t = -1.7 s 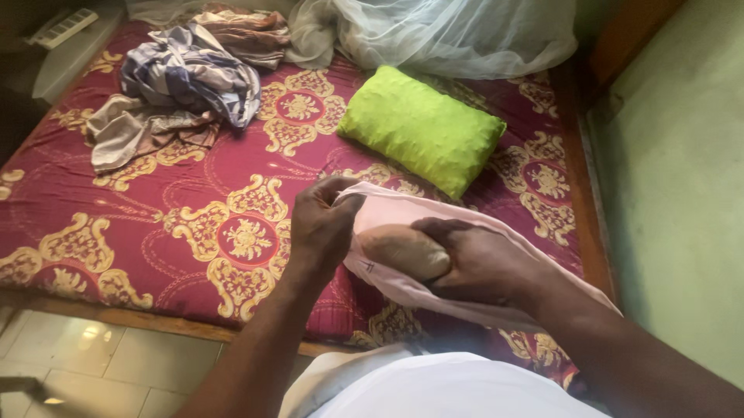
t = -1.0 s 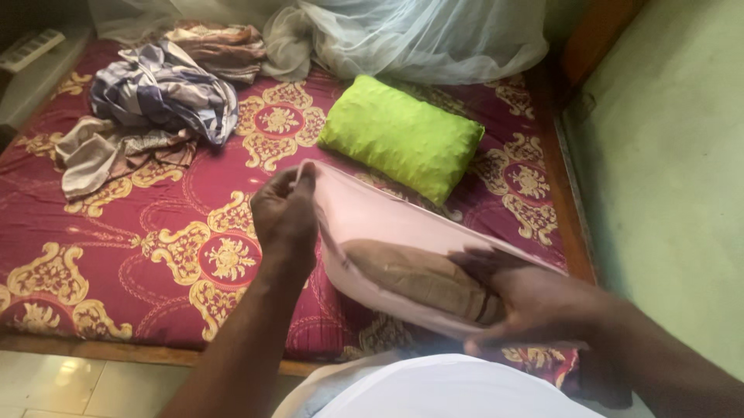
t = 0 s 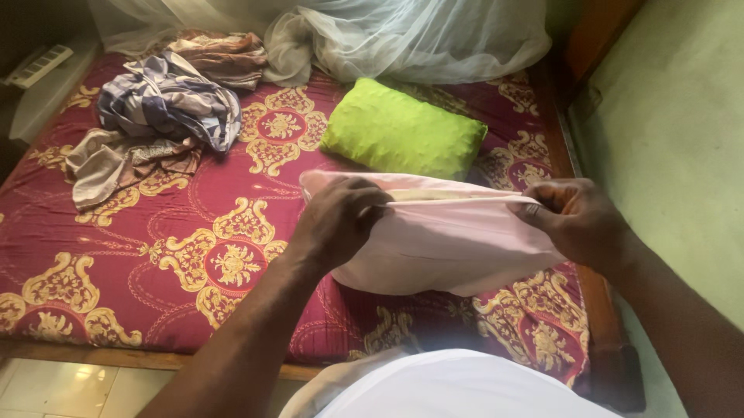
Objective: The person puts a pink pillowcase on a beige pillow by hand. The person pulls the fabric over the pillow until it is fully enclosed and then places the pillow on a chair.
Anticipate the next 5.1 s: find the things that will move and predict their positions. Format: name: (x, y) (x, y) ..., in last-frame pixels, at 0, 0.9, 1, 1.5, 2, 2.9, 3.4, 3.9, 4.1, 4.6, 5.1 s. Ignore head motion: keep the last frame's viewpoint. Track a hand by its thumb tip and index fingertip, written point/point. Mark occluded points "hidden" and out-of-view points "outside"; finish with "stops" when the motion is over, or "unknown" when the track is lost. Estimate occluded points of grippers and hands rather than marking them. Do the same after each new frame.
pink pillowcase: (436, 238) (436, 248) (436, 248) (439, 248) (437, 249) (447, 249) (442, 250) (444, 246) (438, 251) (443, 254) (453, 261)
beige pillow: (432, 196) hidden hidden hidden hidden hidden hidden hidden (426, 218) (448, 221) (447, 228)
left hand: (388, 211)/(389, 200) (365, 198)/(351, 199) (359, 199)/(345, 199) (353, 202)/(332, 216) (343, 198)/(332, 201) (346, 228)/(336, 214) (332, 204)/(330, 206) (331, 199)/(331, 210) (352, 242)/(340, 229) (347, 226)/(353, 212) (349, 228)/(356, 220)
right hand: (516, 206)/(514, 214) (502, 208)/(519, 220) (502, 224)/(526, 233) (549, 209)/(550, 222) (555, 236)/(563, 245) (553, 229)/(558, 216) (546, 216)/(537, 223) (574, 219)/(576, 223) (571, 219)/(569, 210) (559, 230)/(546, 233) (560, 233)/(552, 237)

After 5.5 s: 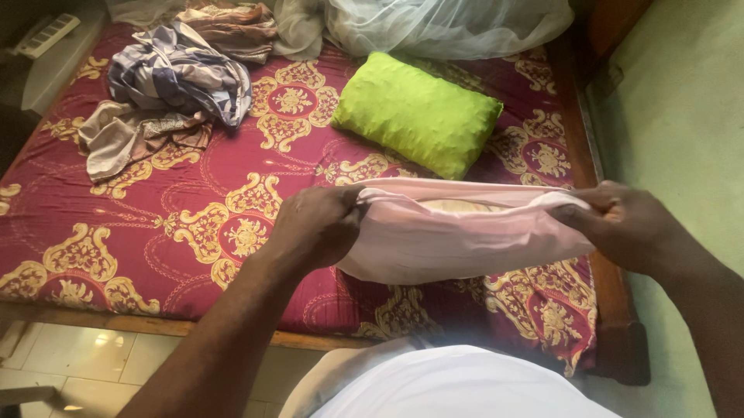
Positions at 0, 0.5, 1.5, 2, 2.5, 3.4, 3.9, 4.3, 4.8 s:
pink pillowcase: (459, 235) (458, 239) (461, 224) (448, 229) (442, 212) (442, 222) (445, 225) (449, 254) (444, 245)
left hand: (363, 200)/(366, 203) (363, 216)/(353, 223) (337, 191)/(340, 193) (354, 183)/(338, 189) (323, 136)/(304, 156) (362, 196)/(358, 193) (372, 169)/(385, 174) (392, 159)/(408, 168) (372, 195)/(360, 209)
right hand: (558, 201)/(559, 204) (530, 221)/(552, 219) (523, 219)/(555, 173) (545, 205)/(566, 207) (567, 193)/(585, 191) (528, 187)/(534, 147) (403, 254)/(404, 205) (403, 255)/(393, 240) (414, 242)/(394, 205)

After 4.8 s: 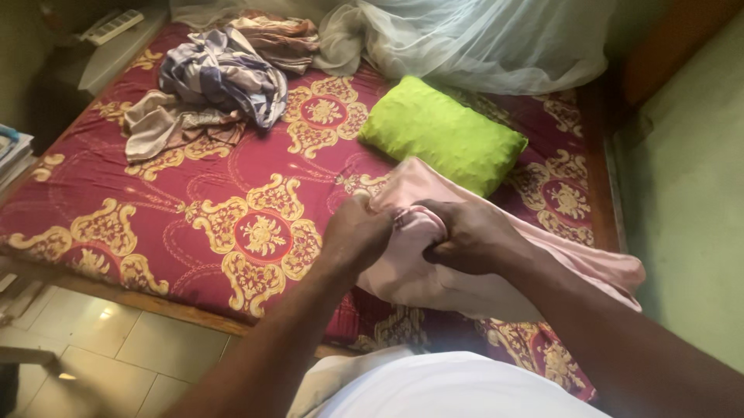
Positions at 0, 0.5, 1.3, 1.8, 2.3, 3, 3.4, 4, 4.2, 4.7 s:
pink pillowcase: (453, 261) (455, 260) (435, 239) (448, 225) (459, 230) (455, 231) (466, 260) (450, 265) (451, 260) (464, 255)
beige pillow: hidden hidden hidden (395, 207) (411, 221) (411, 246) hidden hidden hidden hidden
left hand: (389, 205)/(375, 217) (381, 193)/(391, 199) (317, 165)/(328, 172) (486, 265)/(478, 220) (500, 276)/(516, 228) (551, 252)/(528, 251) (531, 244)/(516, 243) (516, 229)/(515, 244) (541, 223)/(548, 234) (558, 214)/(564, 214)
right hand: (425, 254)/(409, 216) (407, 258)/(403, 229) (456, 283)/(447, 200) (506, 267)/(493, 208) (565, 244)/(582, 247) (607, 216)/(593, 207) (594, 205)/(589, 201) (568, 202)/(551, 206) (555, 201)/(539, 201) (593, 184)/(571, 183)

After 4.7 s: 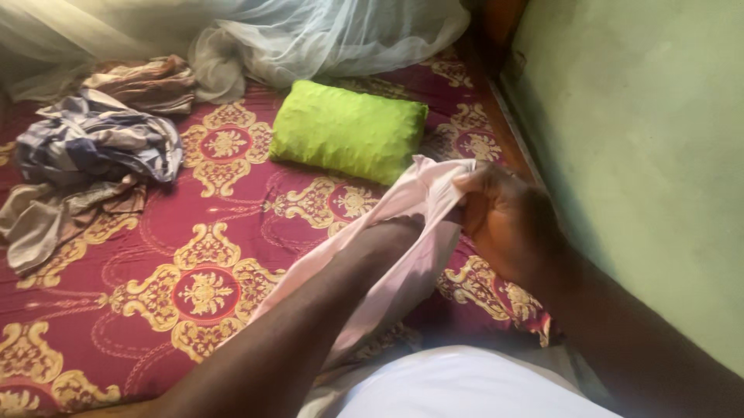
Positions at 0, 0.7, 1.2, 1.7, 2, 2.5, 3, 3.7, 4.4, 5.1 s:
pink pillowcase: (378, 279) (352, 294) (331, 282) (374, 256) (360, 266) (372, 276) (381, 269) (424, 290) (393, 322) (390, 292)
beige pillow: hidden hidden hidden (375, 217) (375, 223) (358, 234) (355, 231) (433, 217) (441, 298) (449, 303)
left hand: (454, 203)/(462, 199) (373, 251)/(377, 247) (397, 266)/(407, 226) (365, 241)/(347, 211) (376, 238)/(353, 213) (321, 241)/(259, 232) (276, 263)/(292, 268) (316, 251)/(310, 265) (343, 261)/(356, 255) (356, 247)/(360, 227)
right hand: (462, 178)/(444, 182) (397, 253)/(388, 233) (416, 224)/(398, 214) (485, 178)/(481, 166) (400, 237)/(387, 190) (397, 231)/(396, 196) (371, 240)/(379, 203) (500, 192)/(500, 178) (378, 264)/(382, 253) (366, 273)/(353, 241)

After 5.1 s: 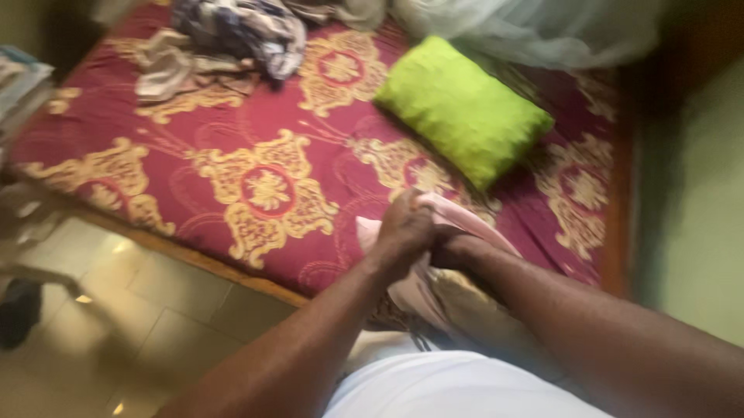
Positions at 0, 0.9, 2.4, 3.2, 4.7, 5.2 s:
pink pillowcase: (430, 267) (446, 256) (426, 260) (409, 231) (427, 250) (372, 246)
beige pillow: (477, 308) (470, 289) (453, 200) (492, 175) (489, 232) (424, 292)
left hand: (421, 212)/(433, 197) (429, 195)/(430, 206) (418, 203)/(373, 165) (426, 113)/(441, 127) (389, 200)/(369, 201) (318, 181)/(328, 178)
right hand: (414, 241)/(416, 209) (451, 276)/(441, 235) (421, 156)/(424, 154) (515, 133)/(499, 136) (439, 216)/(436, 213) (380, 276)/(374, 234)

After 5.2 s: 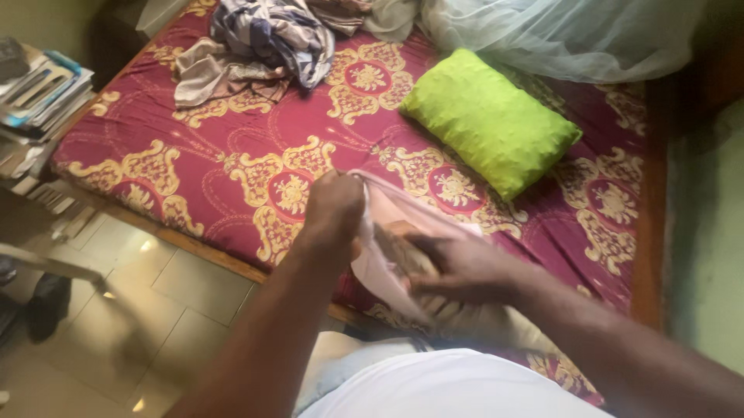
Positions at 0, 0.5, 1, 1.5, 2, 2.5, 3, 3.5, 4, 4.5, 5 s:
pink pillowcase: (407, 250) (418, 237) (438, 270) (424, 274) (433, 269) (425, 268) (450, 258) (466, 258) (444, 261) (430, 256) (426, 246)
beige pillow: (459, 296) (472, 277) (451, 246) (466, 282) (496, 292) (469, 283) (498, 252) (524, 285) (478, 270) (458, 234) (459, 248)
left hand: (358, 185)/(366, 182) (366, 145)/(377, 156) (368, 214)/(356, 211) (390, 189)/(391, 203) (431, 138)/(448, 147) (413, 166)/(418, 161) (413, 189)/(424, 190) (457, 141)/(466, 164) (397, 145)/(407, 152) (402, 134)/(408, 158) (377, 116)/(391, 130)
right hand: (417, 278)/(409, 238) (430, 234)/(438, 242) (431, 193)/(424, 184) (407, 244)/(406, 224) (423, 223)/(425, 221) (418, 215)/(420, 208) (477, 177)/(453, 165) (449, 156)/(437, 166) (450, 219)/(463, 200) (460, 271)/(465, 261) (482, 330)/(500, 260)

